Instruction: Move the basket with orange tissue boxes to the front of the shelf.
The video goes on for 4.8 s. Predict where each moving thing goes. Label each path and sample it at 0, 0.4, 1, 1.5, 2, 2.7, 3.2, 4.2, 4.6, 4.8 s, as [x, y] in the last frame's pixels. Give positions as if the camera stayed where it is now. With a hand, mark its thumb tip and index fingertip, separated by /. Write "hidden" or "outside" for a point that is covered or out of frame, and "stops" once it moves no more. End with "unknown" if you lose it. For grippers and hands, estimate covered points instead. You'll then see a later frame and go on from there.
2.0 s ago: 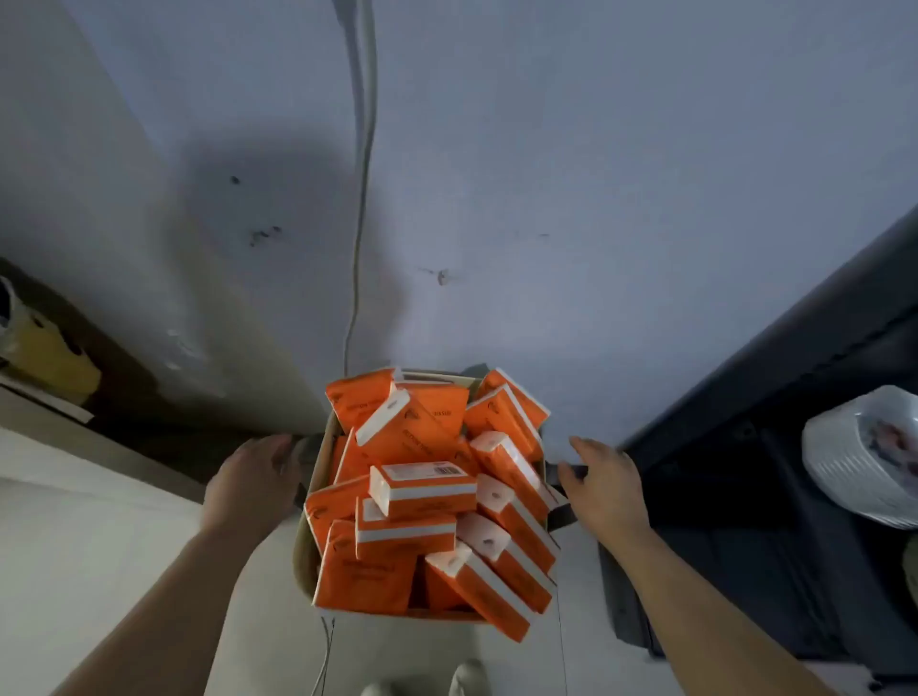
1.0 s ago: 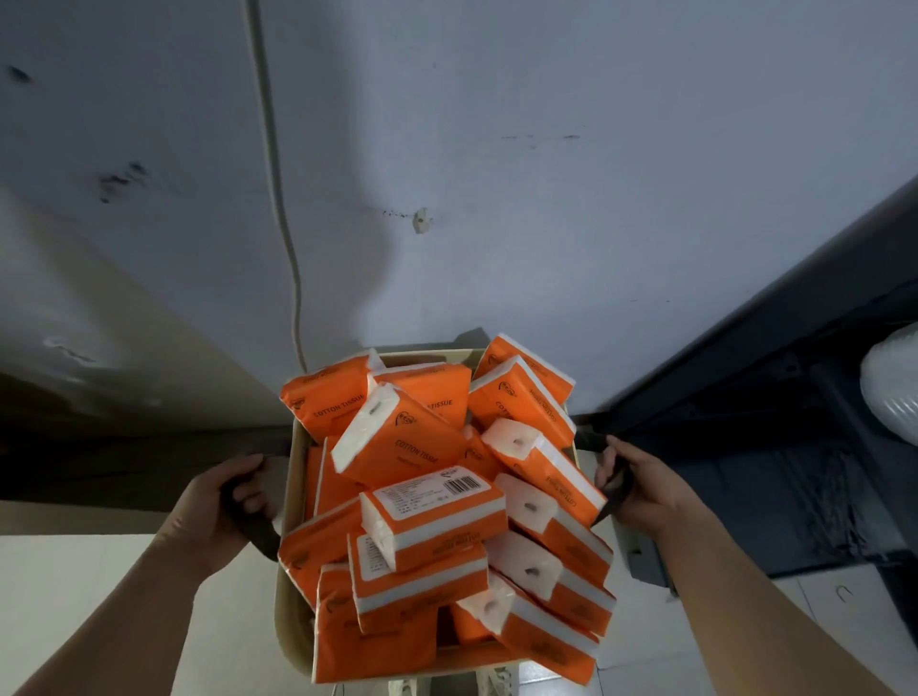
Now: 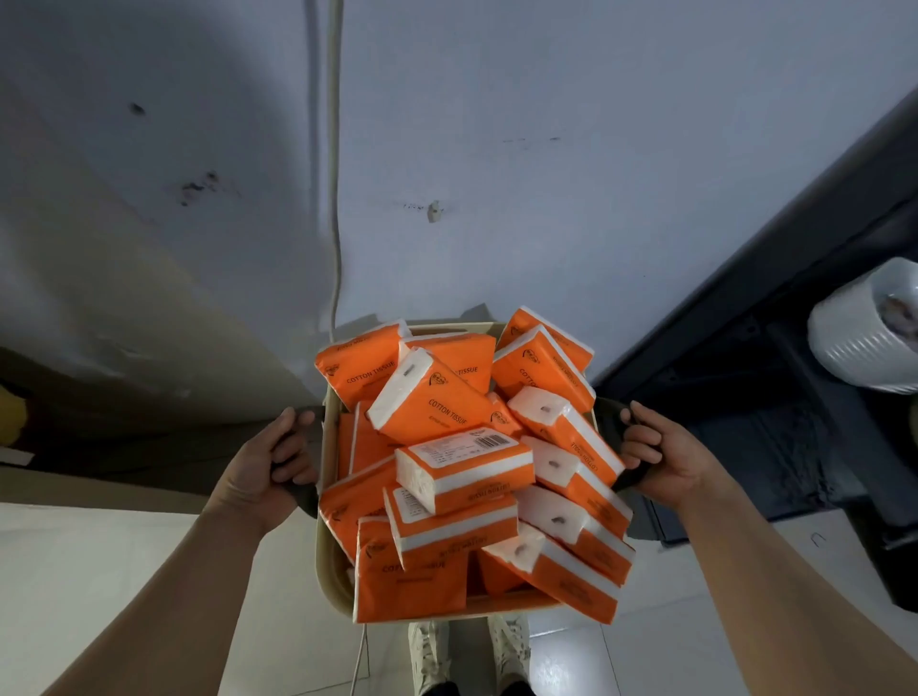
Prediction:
beige basket with dark handles: [459, 474] [521, 542] outside outside outside hidden hidden hidden hidden hidden
left hand: [295, 408]/[311, 421] [350, 415]/[372, 433] [700, 554]/[728, 598] outside outside unknown
right hand: [631, 405]/[627, 417] [754, 500]/[749, 517] outside outside unknown

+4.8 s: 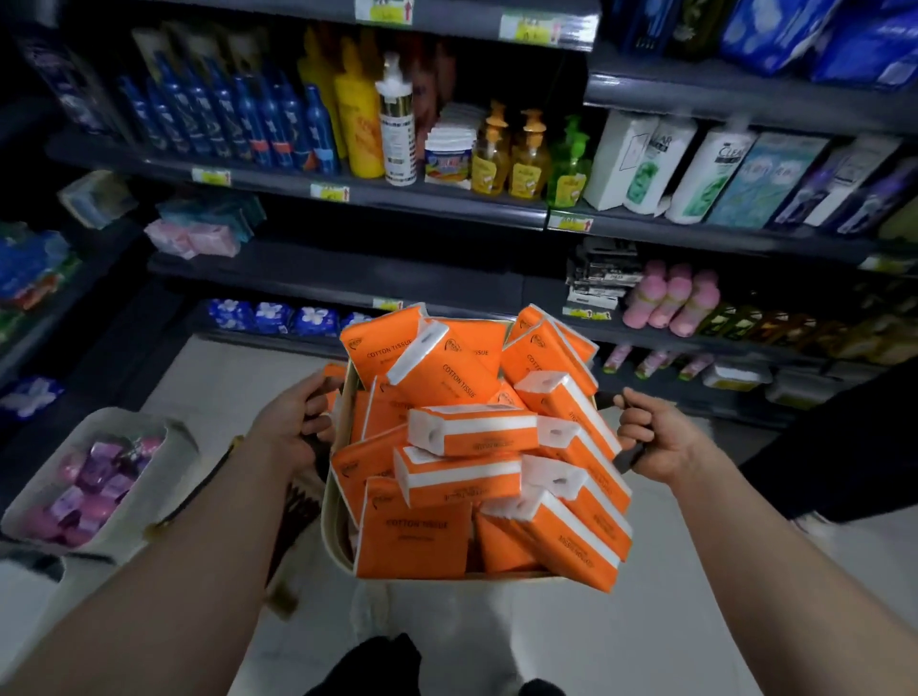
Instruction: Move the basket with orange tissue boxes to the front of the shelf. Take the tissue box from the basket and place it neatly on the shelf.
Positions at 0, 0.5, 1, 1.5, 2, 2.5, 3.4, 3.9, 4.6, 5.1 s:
beige basket with dark handles: [470, 452] [476, 392] [527, 375] [534, 384] [506, 426] [502, 457] [471, 476] [462, 474] stops
orange tissue pack: [473, 431] [473, 431] [473, 431] [473, 431] [473, 431] [473, 431] [473, 431] [473, 431] [453, 459] [461, 456]
orange tissue pack: [569, 409] [569, 409] [569, 409] [569, 409] [569, 409] [569, 409] [569, 409] [569, 409] [472, 493] [477, 493]
left hand: [326, 372]/[342, 384] [392, 275]/[401, 287] [469, 260]/[475, 270] [514, 267]/[515, 276] [511, 326]/[510, 335] [506, 376]/[503, 384] [481, 402]/[477, 410] [465, 394]/[461, 401] [447, 452]/[473, 441] [453, 451]/[464, 451]
right hand: [621, 391]/[620, 402] [618, 375]/[613, 379] [664, 369]/[659, 368] [643, 411]/[635, 405] [578, 475]/[570, 469] [551, 508]/[542, 503] [504, 535]/[495, 530] [490, 534]/[484, 531] [471, 483]/[490, 485] [477, 485]/[497, 482]

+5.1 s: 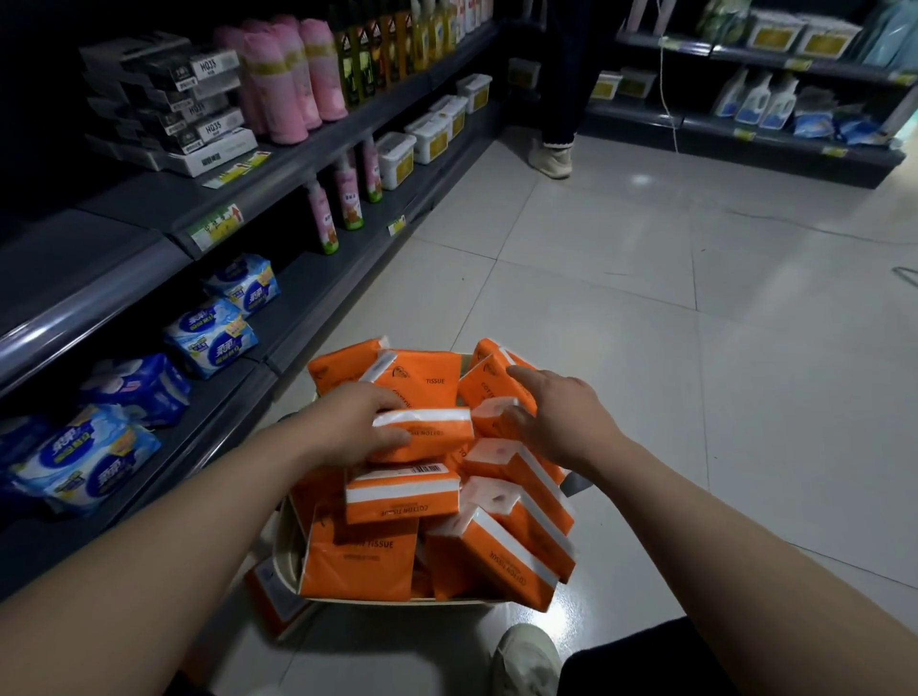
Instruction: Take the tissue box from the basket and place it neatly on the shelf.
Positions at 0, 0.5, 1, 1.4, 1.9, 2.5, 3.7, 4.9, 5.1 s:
orange tissue pack: [420, 433] [374, 377] [327, 361] [180, 375] outside outside outside hidden hidden
orange tissue pack: [505, 419] [493, 421] [478, 381] [349, 379] outside outside outside outside outside
left hand: [413, 433]/[417, 415] [345, 356]/[361, 326] [254, 335]/[275, 345] [75, 398]/[12, 364] outside unknown
right hand: [504, 397]/[503, 363] [472, 416]/[485, 403] [476, 337]/[467, 316] [330, 329]/[348, 302] outside outside outside unknown

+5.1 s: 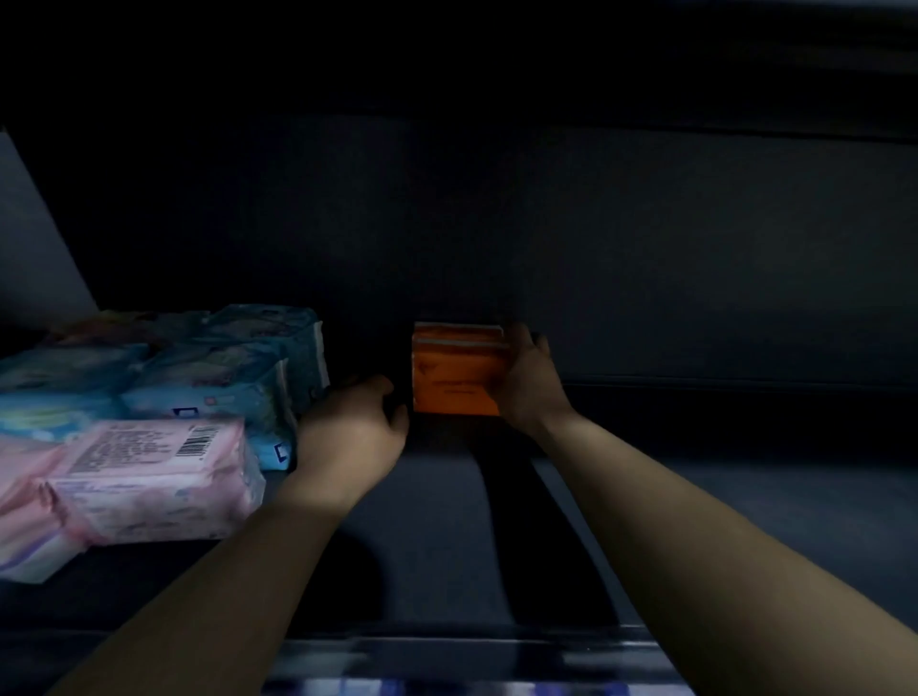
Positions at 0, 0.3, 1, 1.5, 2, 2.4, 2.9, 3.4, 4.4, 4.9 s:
orange tissue pack: [459, 377] [461, 356] stops
orange tissue pack: hidden hidden hidden hidden hidden hidden hidden outside [493, 437] [464, 397]
orange tissue pack: hidden hidden hidden hidden hidden hidden hidden outside [714, 468] [601, 414]
left hand: [402, 396]/[392, 381] [454, 413]/[443, 409] outside unknown
right hand: [502, 375]/[495, 333] [551, 402]/[560, 352] outside unknown

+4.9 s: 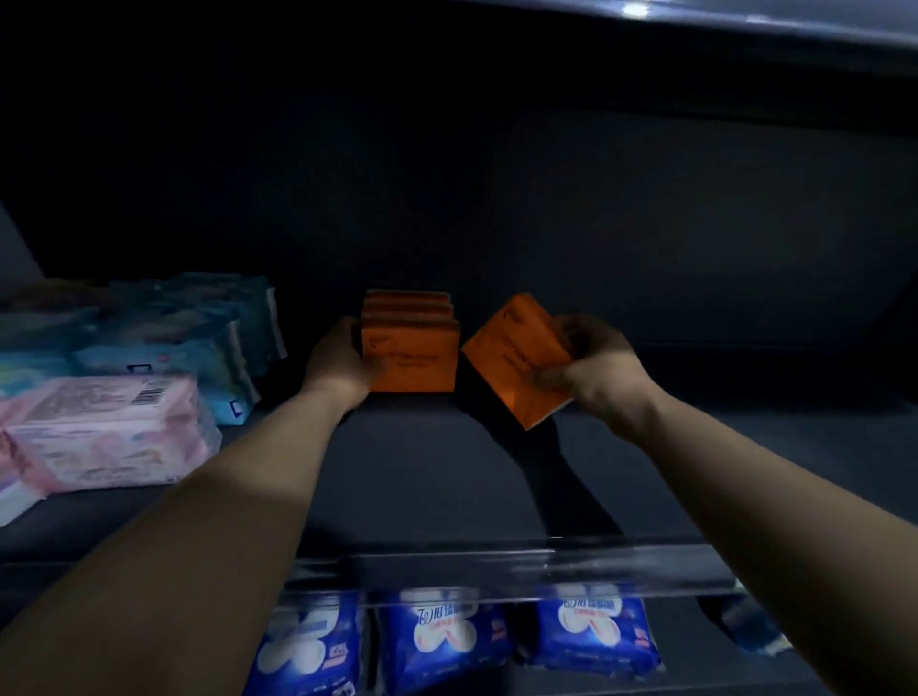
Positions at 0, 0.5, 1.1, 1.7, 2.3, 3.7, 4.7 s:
orange tissue pack: [410, 356] [407, 332] stops
orange tissue pack: [521, 360] [441, 380] [413, 378] [411, 356] stops
left hand: [388, 349]/[372, 330] [346, 366]/[330, 344] [364, 397]/[350, 372] [585, 430]/[566, 391] outside outside outside
right hand: [527, 383]/[542, 330] [451, 385]/[449, 340] [429, 375]/[445, 315] [672, 473]/[665, 413] outside unknown

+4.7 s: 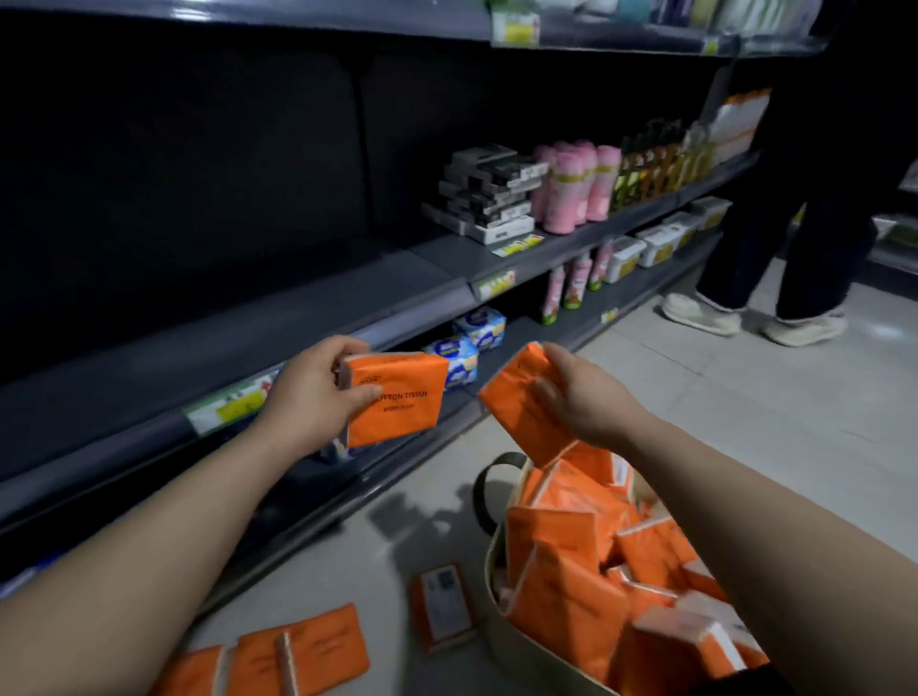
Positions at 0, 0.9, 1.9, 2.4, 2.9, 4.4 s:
orange tissue pack: [392, 397] outside outside outside outside hidden
orange tissue pack: [528, 402] [59, 393] outside outside outside hidden
left hand: [381, 391]/[372, 355] outside outside outside outside [495, 413]/[489, 385]
right hand: [533, 380]/[535, 345] [50, 377]/[84, 354] outside outside outside [624, 452]/[619, 408]

